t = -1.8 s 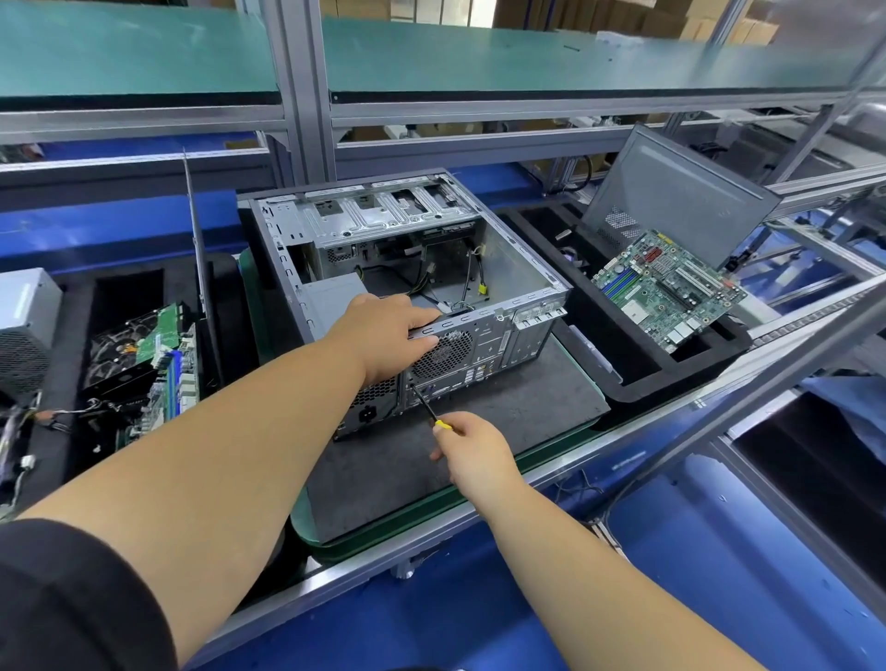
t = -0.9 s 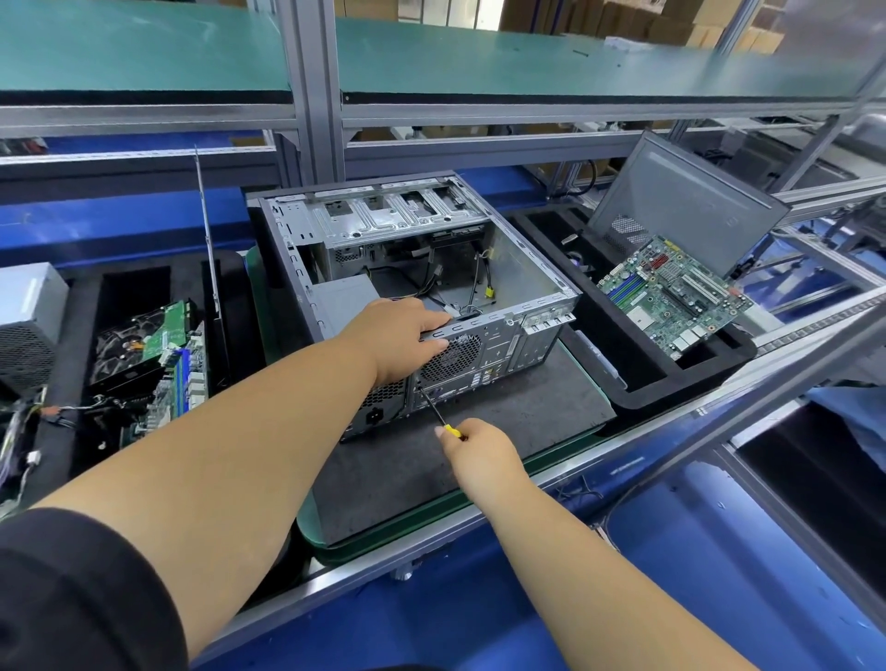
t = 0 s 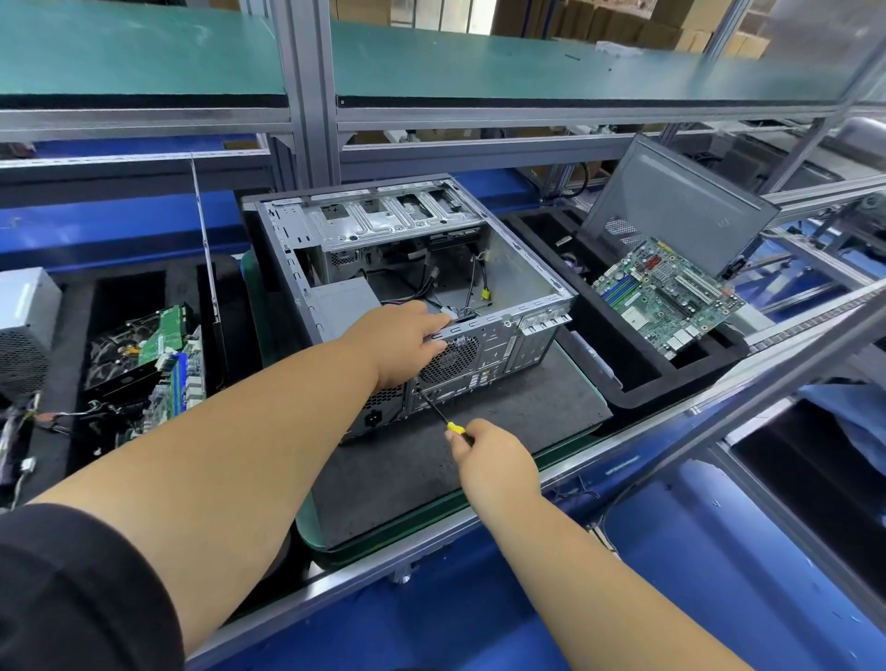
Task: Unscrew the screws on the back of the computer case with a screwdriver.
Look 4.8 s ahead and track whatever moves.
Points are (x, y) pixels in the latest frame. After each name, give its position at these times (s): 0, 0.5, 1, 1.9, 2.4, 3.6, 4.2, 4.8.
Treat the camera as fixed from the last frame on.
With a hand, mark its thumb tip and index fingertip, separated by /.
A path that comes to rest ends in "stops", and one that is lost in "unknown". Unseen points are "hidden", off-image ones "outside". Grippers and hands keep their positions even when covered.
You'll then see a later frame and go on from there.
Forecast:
right hand: (454, 426)/(469, 451) (452, 431)/(433, 452) (450, 434)/(466, 439) (452, 431)/(439, 458) (448, 432)/(465, 440) (446, 436)/(430, 456) (448, 435)/(458, 447) (451, 435)/(438, 458)

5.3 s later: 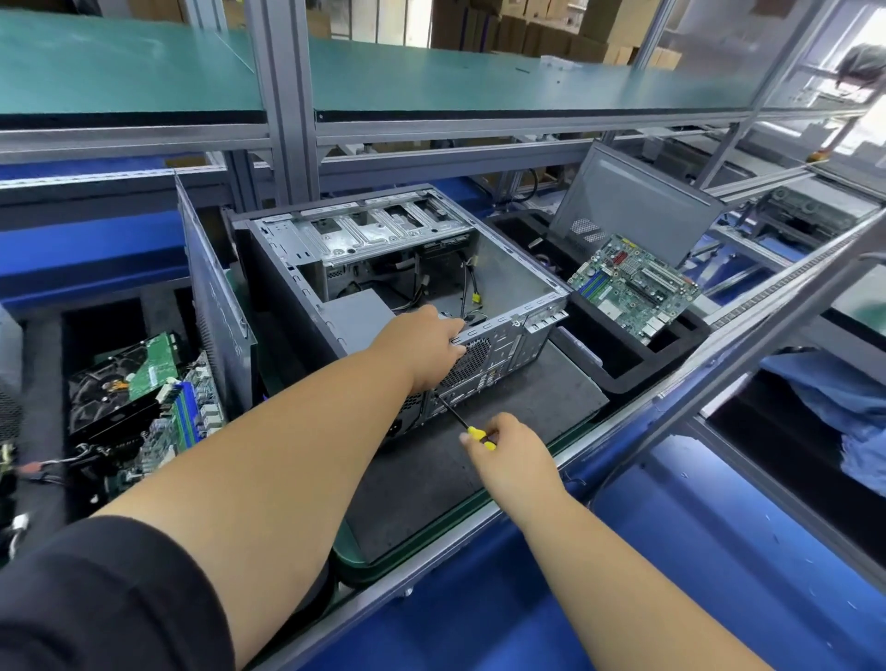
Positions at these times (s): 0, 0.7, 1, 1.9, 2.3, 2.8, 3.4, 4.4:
yellow and black screwdriver: (473, 432) (471, 436) (471, 442) (472, 442) (473, 438) (469, 448) (470, 450) (472, 441)
open metal computer case: (411, 299) (404, 299) (406, 297) (427, 298) stops
right hand: (468, 430)/(486, 440) (466, 437)/(476, 444) (474, 437)/(467, 456) (462, 441)/(472, 451) (462, 447)/(486, 444) (468, 439)/(456, 456) (474, 439)/(459, 458) (458, 441)/(471, 446)

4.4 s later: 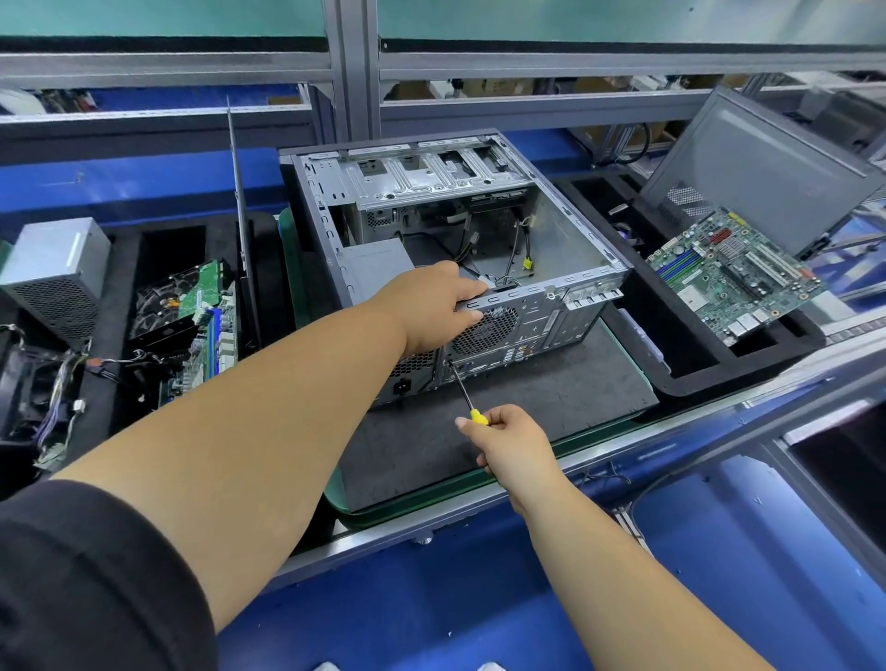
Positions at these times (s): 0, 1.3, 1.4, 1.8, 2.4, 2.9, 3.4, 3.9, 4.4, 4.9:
yellow and black screwdriver: (478, 416) (488, 421) (493, 417) (475, 390) (473, 384) (520, 402) (609, 364) (693, 318) (670, 277) (590, 229)
left hand: (481, 303)/(492, 277) (481, 303)/(492, 276) (481, 303)/(492, 276) (482, 303)/(493, 279) (483, 305)/(491, 283) (483, 305)/(489, 290) (484, 304)/(495, 282) (506, 276)/(480, 318) (499, 275)/(472, 316) (487, 286)/(466, 302)
right hand: (463, 413)/(476, 422) (478, 419)/(483, 429) (483, 415)/(479, 418) (445, 368)/(447, 376) (446, 367)/(448, 371) (494, 380)/(495, 383) (583, 337)/(581, 342) (673, 291)/(670, 299) (644, 257)/(645, 265) (569, 242)/(566, 247)

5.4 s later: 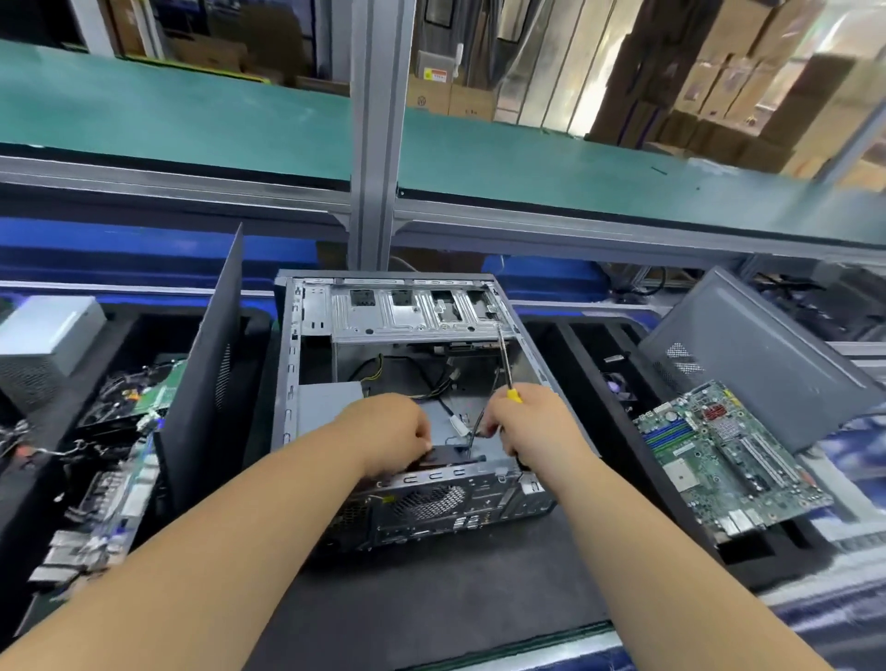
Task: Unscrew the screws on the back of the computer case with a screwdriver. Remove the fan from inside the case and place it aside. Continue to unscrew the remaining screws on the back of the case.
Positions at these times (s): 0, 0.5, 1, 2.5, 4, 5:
yellow and black screwdriver: (512, 393) (516, 381) (530, 341) (591, 386) (549, 341) (527, 388)
black square case fan: (443, 458) (438, 429) (485, 385) (575, 405) hidden hidden
left hand: (428, 438)/(420, 453) (422, 390)/(425, 410) (469, 343)/(474, 357) (529, 369)/(540, 358) (451, 386)/(457, 390) (376, 434)/(318, 373)
right hand: (500, 423)/(496, 432) (490, 406)/(486, 385) (512, 374)/(498, 349) (577, 397)/(593, 396) (541, 357)/(541, 342) (531, 399)/(527, 399)

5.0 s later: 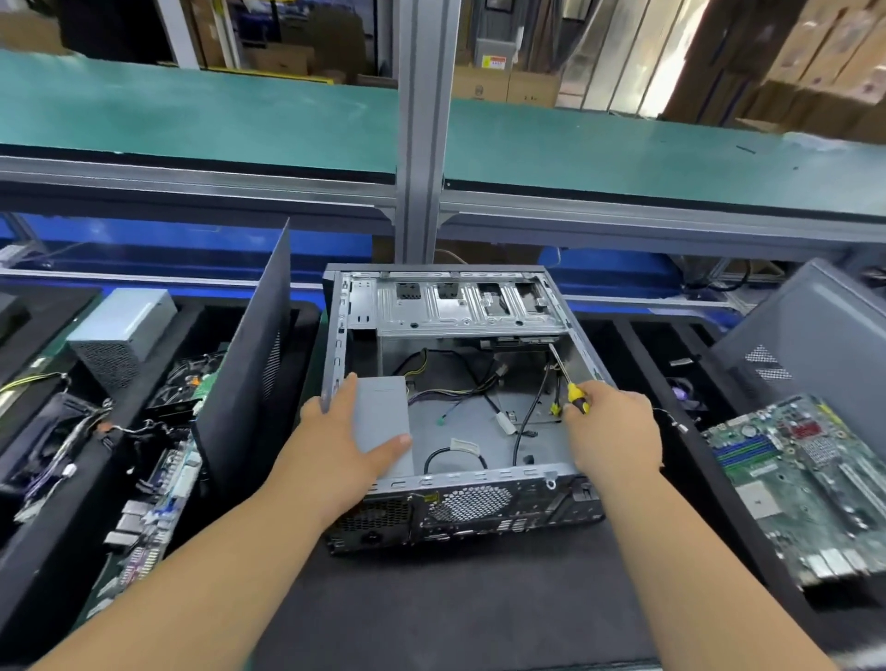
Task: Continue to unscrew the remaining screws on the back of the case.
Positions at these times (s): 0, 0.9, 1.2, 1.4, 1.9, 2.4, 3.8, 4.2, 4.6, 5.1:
yellow and black screwdriver: (573, 393) (595, 348) (551, 380) (526, 406) (500, 472) (501, 515) (477, 545) (477, 543) (472, 571) (470, 560)
open metal computer case: (454, 401) (486, 384) (493, 385) (490, 394) (482, 394) (482, 398) stops
left hand: (406, 434)/(352, 368) (441, 408)/(384, 354) (414, 399)/(422, 373) (423, 444)/(442, 412) (398, 477)/(438, 412) (399, 477)/(440, 412) (460, 470)/(473, 435) (460, 467)/(455, 451) stops
right hand: (577, 405)/(572, 406) (590, 360)/(593, 345) (548, 391)/(544, 382) (525, 415)/(516, 413) (501, 473)/(489, 483) (505, 518)/(494, 541) (482, 545)/(468, 562) (483, 545)/(461, 552) (468, 553)/(438, 567) (459, 542)/(447, 553)

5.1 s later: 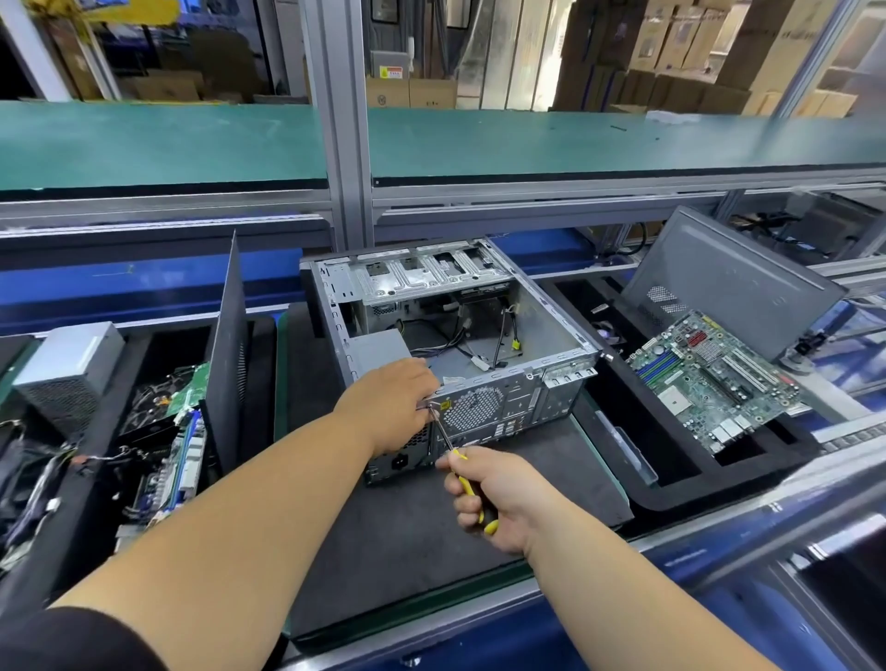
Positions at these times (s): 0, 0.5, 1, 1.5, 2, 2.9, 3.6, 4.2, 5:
right hand: (449, 458)/(441, 467) (440, 446)/(423, 484) (443, 446)/(442, 475) (447, 448)/(462, 472) (448, 446)/(448, 484) (460, 443)/(446, 472) (454, 454)/(467, 458) (454, 453)/(446, 481) (462, 440)/(448, 477)

